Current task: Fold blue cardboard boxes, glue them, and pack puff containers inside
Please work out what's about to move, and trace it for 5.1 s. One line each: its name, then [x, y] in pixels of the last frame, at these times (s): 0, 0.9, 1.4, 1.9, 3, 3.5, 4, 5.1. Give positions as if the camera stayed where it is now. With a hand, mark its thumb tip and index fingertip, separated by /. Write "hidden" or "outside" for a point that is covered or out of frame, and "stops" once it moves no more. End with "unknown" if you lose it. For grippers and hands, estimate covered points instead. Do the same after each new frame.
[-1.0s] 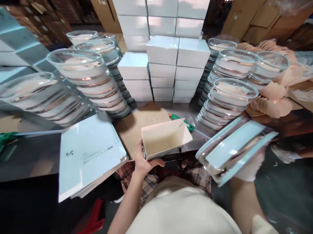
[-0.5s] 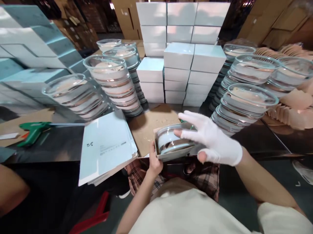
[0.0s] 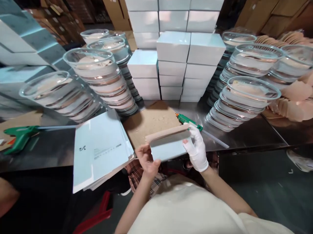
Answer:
light blue cardboard box: [169, 144] [170, 156] [173, 154] [169, 157] [168, 157] [145, 72] [142, 46] [141, 49]
light blue cardboard box: [101, 148] [101, 148] [101, 148] [101, 148] [101, 148] [101, 148] [101, 148] [163, 166]
green hot glue gun: [188, 122] [210, 127] [185, 151] [186, 143] [188, 129] stops
left hand: [156, 160]/[151, 146] [164, 154]/[160, 149] [172, 152]/[168, 147] [161, 152]/[157, 147] [149, 145]/[151, 144] [125, 146]/[118, 136] [82, 152]/[80, 150] [156, 166]/[155, 156]
right hand: [182, 140]/[183, 133] [195, 143]/[197, 143] [184, 159]/[188, 159] unknown

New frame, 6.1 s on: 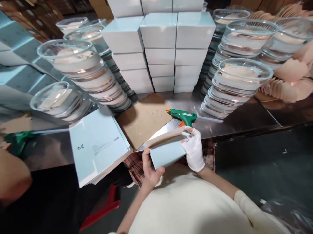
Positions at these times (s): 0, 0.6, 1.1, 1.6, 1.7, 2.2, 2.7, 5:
light blue cardboard box: [169, 150] [164, 152] [167, 148] [166, 148] [165, 149] [169, 151] [171, 155] [165, 127]
green hot glue gun: [183, 118] [183, 119] [193, 140] [191, 133] [195, 127] [180, 118] stops
bundle of clear oval puff containers: [242, 78] [242, 78] [242, 78] [242, 78] [242, 78] [242, 78] [242, 78] [165, 130]
left hand: [162, 166]/[153, 150] [157, 151]/[152, 147] [166, 142]/[161, 138] [162, 144]/[157, 141] stops
right hand: [181, 139]/[185, 128] [185, 126]/[189, 129] [186, 147]/[188, 145] [187, 143]/[192, 143] [187, 137]/[191, 138] [183, 124]/[184, 123] [179, 148]/[172, 139] [187, 136]/[183, 115]

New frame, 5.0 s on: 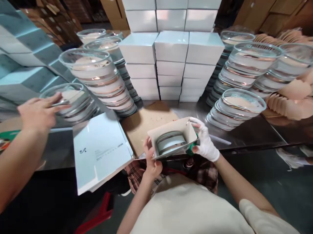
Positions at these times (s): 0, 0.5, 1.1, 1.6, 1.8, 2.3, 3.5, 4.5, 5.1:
light blue cardboard box: [172, 139] [170, 139] [169, 157] [174, 156] [171, 156] [168, 158] [168, 149] [209, 35] [209, 35]
light blue cardboard box: [101, 150] [101, 150] [101, 150] [101, 150] [101, 150] [101, 150] [101, 150] [90, 148] [163, 163]
green hot glue gun: [192, 144] [192, 144] [207, 126] [187, 156] [191, 149] [192, 129] stops
right hand: [194, 150]/[190, 127] [195, 131]/[194, 134] [198, 139]/[201, 137] [183, 164]/[186, 163] [188, 159]/[192, 158] [192, 130]/[190, 138] [181, 170]/[182, 171] [177, 104]/[174, 85] [176, 158]/[172, 156]

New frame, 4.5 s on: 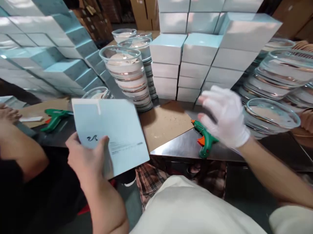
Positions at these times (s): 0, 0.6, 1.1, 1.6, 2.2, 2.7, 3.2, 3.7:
light blue cardboard box: [111, 135] [174, 163] [175, 152] [189, 157] [181, 162] [183, 160] [181, 157] [186, 161]
green hot glue gun: [205, 136] [205, 136] [205, 136] [205, 136] [206, 135] [211, 157] [214, 147] [207, 136]
left hand: [111, 134]/[91, 130] [162, 165]/[160, 150] [165, 168]/[159, 151] [181, 175]/[172, 158] [176, 158]/[173, 150] [183, 151]/[179, 144] [176, 154]/[171, 146] [180, 157]/[174, 148]
right hand: [199, 106]/[201, 87] [189, 160]/[183, 158] [203, 168]/[204, 144] [205, 154]/[208, 145] [206, 142]/[207, 146] [202, 165]/[204, 164] [206, 155]/[211, 158] [211, 136]/[212, 138]

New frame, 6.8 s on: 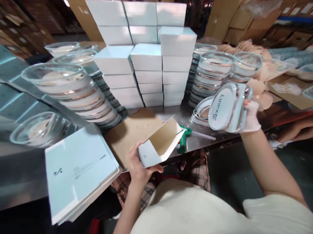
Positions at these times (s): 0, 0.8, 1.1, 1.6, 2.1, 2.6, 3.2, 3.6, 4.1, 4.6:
light blue cardboard box: [161, 143] [153, 141] [149, 144] [151, 141] [159, 162] [158, 163] [151, 162] [159, 161] [156, 160] [145, 72]
green hot glue gun: [184, 136] [184, 136] [184, 136] [179, 131] [178, 139] [177, 149] [175, 129] [170, 127] stops
left hand: [163, 162]/[137, 141] [139, 170]/[142, 152] [146, 161]/[134, 151] [149, 158]/[144, 150] [155, 155]/[152, 150] [154, 158]/[152, 153] [140, 159]/[138, 154] [147, 157]/[137, 145] [138, 150]/[139, 149] [108, 159]/[92, 143]

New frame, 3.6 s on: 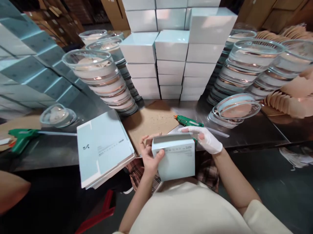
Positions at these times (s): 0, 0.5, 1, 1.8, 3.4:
light blue cardboard box: [174, 157] [171, 154] [173, 62] [172, 24] [172, 24]
light blue cardboard box: [104, 147] [104, 147] [104, 147] [82, 140] [174, 153]
left hand: [163, 150]/[153, 137] [154, 142]/[155, 142] [128, 146]/[115, 129] [96, 147]/[67, 149] [163, 172]/[161, 161]
right hand: [193, 137]/[180, 131] [183, 157]/[181, 134] [180, 98]/[183, 75] [173, 135]/[166, 125] [189, 149]/[183, 135]

